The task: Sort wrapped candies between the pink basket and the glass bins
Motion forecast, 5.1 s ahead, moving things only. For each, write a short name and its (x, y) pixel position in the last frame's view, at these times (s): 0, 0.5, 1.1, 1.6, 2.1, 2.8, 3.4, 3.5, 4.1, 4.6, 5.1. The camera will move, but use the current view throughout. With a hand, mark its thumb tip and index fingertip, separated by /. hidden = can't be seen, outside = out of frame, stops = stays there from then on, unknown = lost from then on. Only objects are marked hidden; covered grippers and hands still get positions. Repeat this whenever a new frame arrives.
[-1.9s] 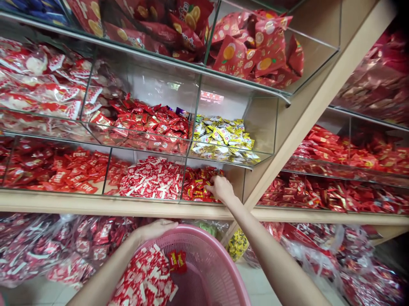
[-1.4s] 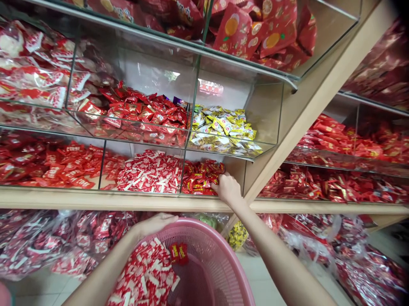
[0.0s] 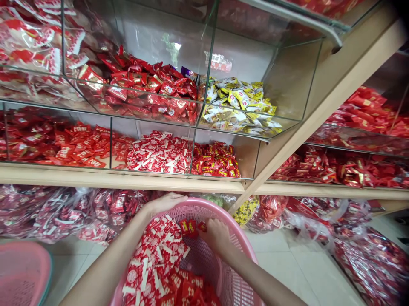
pink plastic basket: (185, 263) (185, 263) (185, 264) (185, 265) (185, 264) (186, 259) (193, 249) stops
right hand: (202, 229)/(206, 230) (200, 231)/(204, 231) (201, 229)/(204, 231) (200, 226)/(206, 230) (203, 229)/(208, 232) (209, 230)/(210, 233) (214, 162)/(207, 154) (211, 164)/(203, 155) (212, 165)/(206, 160) (213, 167)/(209, 159) (218, 166)/(219, 158)

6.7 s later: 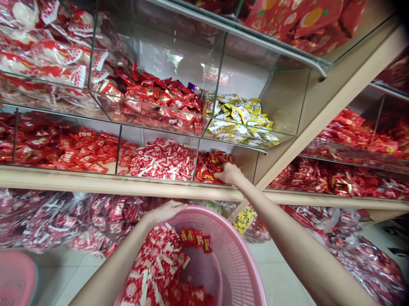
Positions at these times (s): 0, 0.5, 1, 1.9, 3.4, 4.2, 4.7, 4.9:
pink plastic basket: (190, 266) (191, 269) (188, 271) (188, 271) (189, 272) (194, 260) (194, 257) (194, 256)
red and yellow wrapped candy: (219, 176) (224, 179) (193, 229) (196, 229) (205, 235) stops
right hand: (213, 176)/(222, 173) (217, 184)/(223, 189) (192, 233)/(194, 233) (196, 232)/(201, 231) (210, 246)/(204, 233) (207, 178)/(207, 174) (209, 176)/(207, 170) (211, 170)/(208, 166)

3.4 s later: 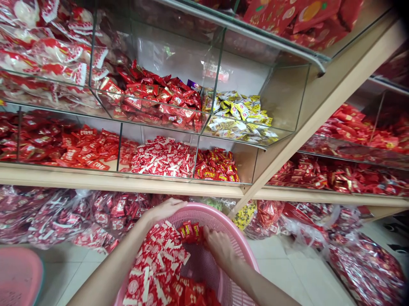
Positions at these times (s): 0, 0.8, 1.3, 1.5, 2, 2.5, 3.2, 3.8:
pink plastic basket: (189, 265) (194, 254) (195, 251) (195, 251) (194, 250) (194, 251) (194, 252) (191, 259)
red and yellow wrapped candy: hidden hidden hidden hidden hidden hidden (212, 171) (204, 202)
right hand: (210, 241)/(204, 229) (207, 175)/(207, 171) (208, 173)/(207, 167) (211, 167)/(208, 163) (207, 169)/(208, 167) (206, 179)/(205, 174) (212, 176)/(209, 169) (200, 209)/(202, 203)

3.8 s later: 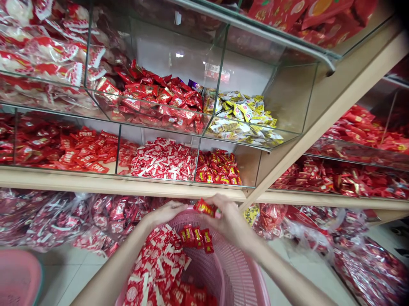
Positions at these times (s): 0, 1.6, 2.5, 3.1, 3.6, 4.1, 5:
pink plastic basket: (192, 266) (189, 270) (189, 270) (195, 262) (195, 254) (196, 255) (193, 265)
red and yellow wrapped candy: (205, 207) (204, 232) (203, 234) stops
right hand: (201, 214)/(203, 208) (205, 232)/(210, 231) (214, 246)/(206, 230) (206, 170)/(208, 172) (200, 175)/(204, 177) (196, 182)/(201, 172) (206, 170)/(212, 168)

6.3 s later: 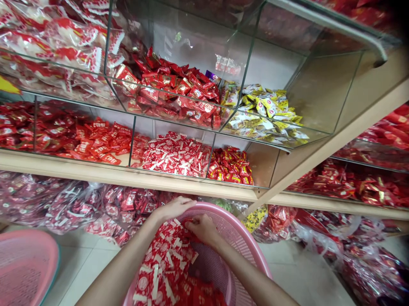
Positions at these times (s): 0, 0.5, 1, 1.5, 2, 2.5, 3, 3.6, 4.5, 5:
pink plastic basket: (197, 265) (196, 264) (198, 262) (198, 258) (199, 253) (204, 252) (204, 253) (203, 249) (203, 251) (202, 257)
red and yellow wrapped candy: (188, 222) (193, 221) (197, 224) (195, 223) (196, 222) (202, 226) stops
red and yellow wrapped candy: hidden hidden hidden hidden hidden hidden hidden hidden (214, 167) (221, 189)
right hand: (188, 222)/(193, 231) (191, 221)/(194, 228) (197, 224)/(199, 227) (201, 220)/(201, 217) (200, 223)/(200, 220) (236, 176)/(236, 175) (237, 180)/(237, 178) (220, 164)/(214, 164) (214, 175)/(211, 168) (223, 194)/(222, 188)

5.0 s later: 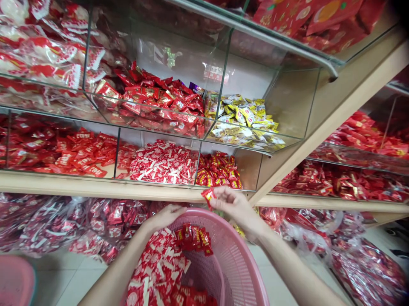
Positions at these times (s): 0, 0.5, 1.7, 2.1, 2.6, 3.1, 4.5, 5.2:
pink plastic basket: (194, 268) (191, 271) (192, 275) (191, 275) (191, 276) (191, 275) (195, 266) (196, 265)
red and yellow wrapped candy: (209, 196) (197, 229) (193, 232) (184, 232) (184, 232) (178, 235) (185, 233) (185, 233)
right hand: (210, 201)/(210, 195) (198, 230)/(201, 235) (198, 230)/(196, 231) (188, 231)/(186, 235) (189, 231)/(187, 234) (179, 238)/(179, 239) (209, 183)/(211, 180) (200, 177)/(204, 173)

